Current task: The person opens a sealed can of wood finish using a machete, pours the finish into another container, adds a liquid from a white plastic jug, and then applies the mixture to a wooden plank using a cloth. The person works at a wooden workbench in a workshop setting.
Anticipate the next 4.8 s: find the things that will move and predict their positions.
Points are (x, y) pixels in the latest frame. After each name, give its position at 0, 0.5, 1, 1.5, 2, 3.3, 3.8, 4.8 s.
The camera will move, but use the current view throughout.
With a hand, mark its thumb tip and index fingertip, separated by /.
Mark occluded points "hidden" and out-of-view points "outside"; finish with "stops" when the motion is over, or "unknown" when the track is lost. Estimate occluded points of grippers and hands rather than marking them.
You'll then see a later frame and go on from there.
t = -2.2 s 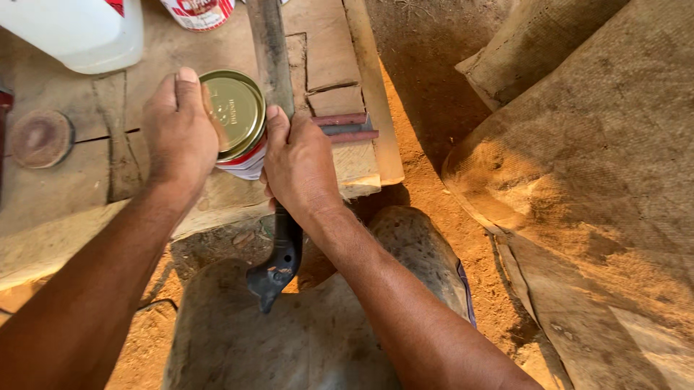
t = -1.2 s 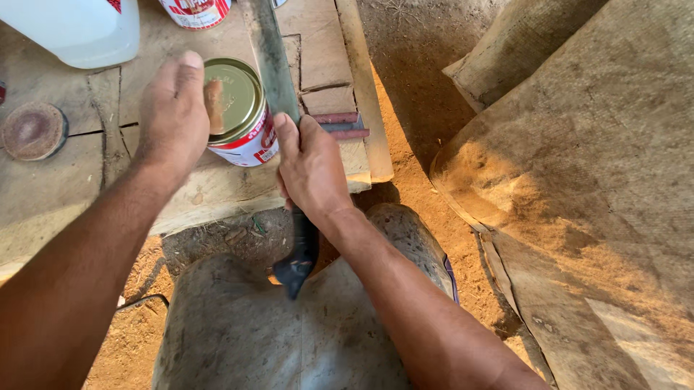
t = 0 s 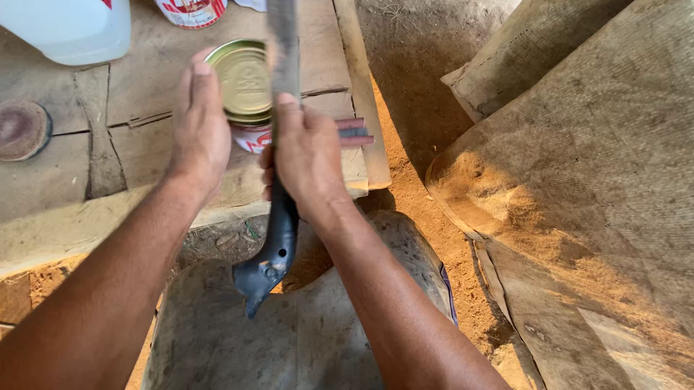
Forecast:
machete with black handle: (285, 135) (301, 128) (300, 118) (310, 106) (360, 122) (320, 90) (342, 25) outside
red and white can of wood finish: (245, 108) (251, 108) (253, 105) (259, 100) (247, 76) stops
round gold can lid: (243, 80) (244, 81) (246, 78) (252, 76) (270, 61) (147, 96) (136, 118) (136, 118)
dented red and white can: (252, 3) (252, 3) (252, 3) (252, 3) (252, 3) (252, 3) (252, 3) outside
left hand: (198, 70)/(220, 62) (194, 78)/(207, 62) (196, 74)/(206, 57) (209, 67)/(221, 53) (302, 101)/(259, 20) (78, 108)/(134, 81) (43, 103)/(74, 115) (59, 222)/(73, 256)
right hand: (286, 98)/(276, 135) (308, 103)/(295, 133) (297, 95)/(293, 128) (306, 88)/(302, 122) (355, 96)/(351, 123) (346, 96)/(342, 96) (376, 21)/(366, 21) outside

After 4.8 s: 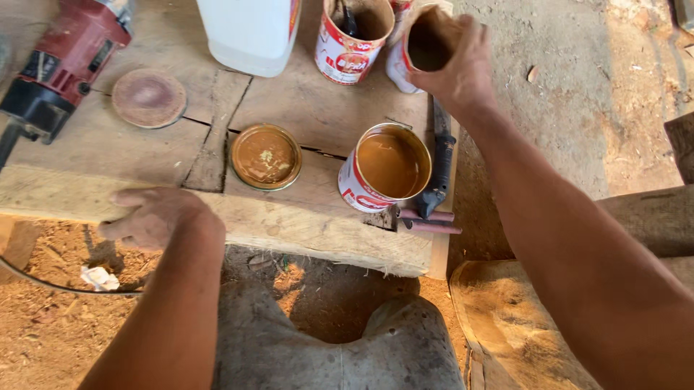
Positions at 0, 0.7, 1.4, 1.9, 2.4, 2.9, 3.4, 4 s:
dented red and white can: (421, 49) (565, 112) (515, 331) (520, 367) (523, 206) (430, 80) stops
stained can with dark residue: (400, 13) (400, 13) (400, 13) (400, 13) (400, 13) (400, 13) outside outside
left hand: (117, 194)/(104, 227) (119, 181)/(108, 214) (135, 213)/(104, 221) (278, 326)/(274, 263) (278, 287)/(242, 249) (265, 311)/(244, 277) (262, 311)/(249, 277) (264, 299)/(244, 272)
right hand: (411, 75)/(468, 16) (502, 127)/(659, 79) (440, 316)/(570, 284) (410, 326)/(594, 288) (471, 214)/(548, 177) (410, 88)/(447, 69) outside outside

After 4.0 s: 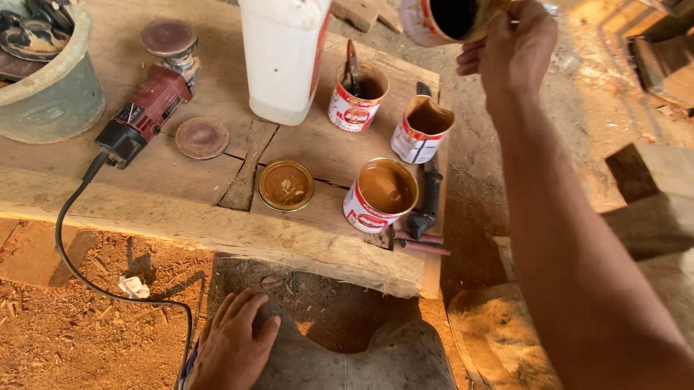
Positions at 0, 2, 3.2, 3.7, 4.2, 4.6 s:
dented red and white can: (421, 130) (421, 130) (421, 130) (423, 131) (501, 147) (484, 260)
stained can with dark residue: (445, 16) (316, 138) (329, 119) (339, 118) (350, 141) (350, 141)
used red and white Impra can: (357, 97) (357, 97) (383, 62) (380, 85) stops
small brush with orange handle: (351, 67) (438, 57) hidden (446, 102) (579, 130) (583, 277)
left hand: (276, 317)/(259, 293) (306, 136)/(299, 142) (325, 109)/(308, 120) (327, 123)/(307, 111) (453, 163)/(411, 124) (439, 219)/(392, 137)
right hand: (503, 12)/(487, 14) (399, 49)/(407, 46) (385, 52)/(392, 50) (436, 118)/(449, 113) (524, 111)/(536, 123) (508, 231)/(501, 228)

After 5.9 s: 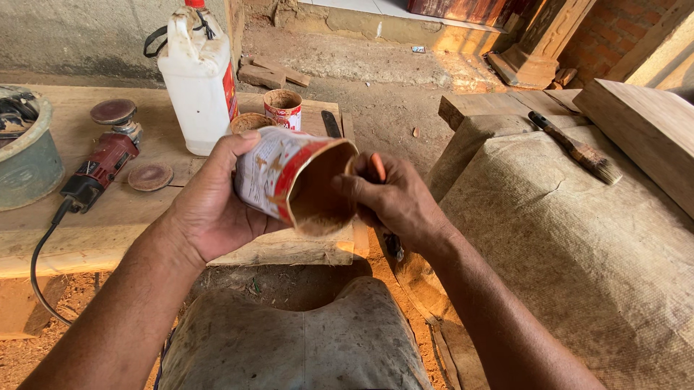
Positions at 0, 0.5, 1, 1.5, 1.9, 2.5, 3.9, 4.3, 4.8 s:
dented red and white can: (295, 180) (288, 214) (309, 196) (273, 286) (249, 336) (188, 270) (208, 213) (222, 208) (233, 201)
small brush with orange handle: (382, 184) (365, 204) (391, 193) (344, 278) (297, 326) (369, 161) (294, 152) stops
left hand: (252, 129)/(294, 143) (251, 166)/(287, 172) (297, 229)/(280, 132) (271, 318)/(269, 245) (244, 367)/(263, 297) (196, 285)/(192, 262) (231, 241)/(203, 218) (248, 246)/(209, 213) (255, 239)/(214, 202)
right hand: (340, 180)/(342, 182) (335, 211)/(325, 187) (354, 184)/(358, 211) (312, 287)/(323, 303) (278, 329)/(283, 330) (358, 161)/(357, 168) (284, 204)/(317, 167) (281, 203)/(315, 168) (281, 197)/(312, 165)

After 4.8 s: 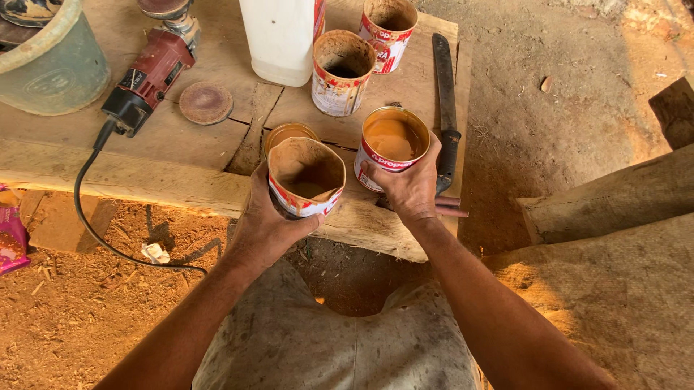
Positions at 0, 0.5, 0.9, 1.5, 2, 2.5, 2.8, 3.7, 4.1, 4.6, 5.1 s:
red and white can of wood finish: (391, 148) (431, 149) (447, 141) (441, 129) (436, 119) (426, 111) (420, 107) (411, 102) (409, 96) stops
dented red and white can: (306, 180) (338, 170) (363, 165) (358, 161) stops
left hand: (321, 220)/(279, 158) (348, 211)/(312, 141) (374, 202)/(338, 135) (369, 205)/(343, 147) (309, 243)/(287, 206) (301, 241)/(279, 212) stops
right hand: (361, 166)/(412, 127) (394, 174)/(456, 115) (411, 174)/(477, 104) (405, 166)/(470, 89) (406, 162)/(461, 77) (405, 161)/(449, 66) (407, 158)/(444, 59) (413, 159)/(453, 41) (414, 156)/(448, 35) (416, 153)/(447, 31) (419, 154)/(453, 30)

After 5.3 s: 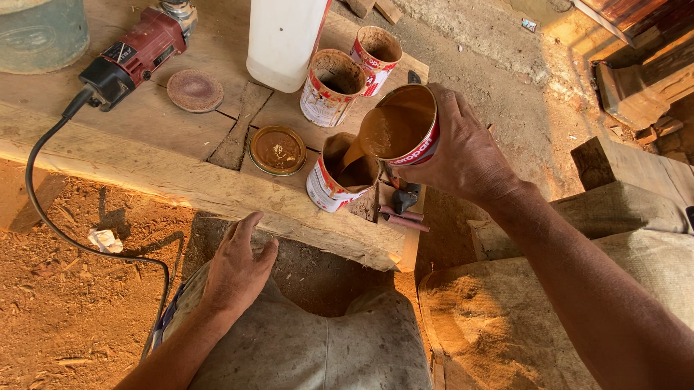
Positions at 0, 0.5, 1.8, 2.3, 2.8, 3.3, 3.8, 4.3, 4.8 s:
red and white can of wood finish: (401, 128) (410, 142) (420, 144) (414, 138) (440, 128) (413, 120) (379, 128) (373, 145) (373, 145)
dented red and white can: (344, 172) (344, 172) (344, 172) (344, 172) (344, 172) (344, 172) (344, 172) (344, 172) (340, 189)
left hand: (276, 242)/(254, 214) (275, 240)/(254, 213) (386, 91)/(380, 96) (386, 139)/(368, 108) (366, 208)/(334, 163) (342, 203)/(326, 190) (336, 212)/(316, 194) (328, 223)/(321, 187) (317, 234)/(320, 179)
right hand: (395, 178)/(435, 83) (385, 180)/(431, 111) (383, 175)/(440, 117) (374, 160)/(434, 111) (406, 145)/(468, 103) (383, 129)/(437, 103) (358, 129)/(395, 122) (625, 195)/(621, 203) (356, 219)/(385, 172)

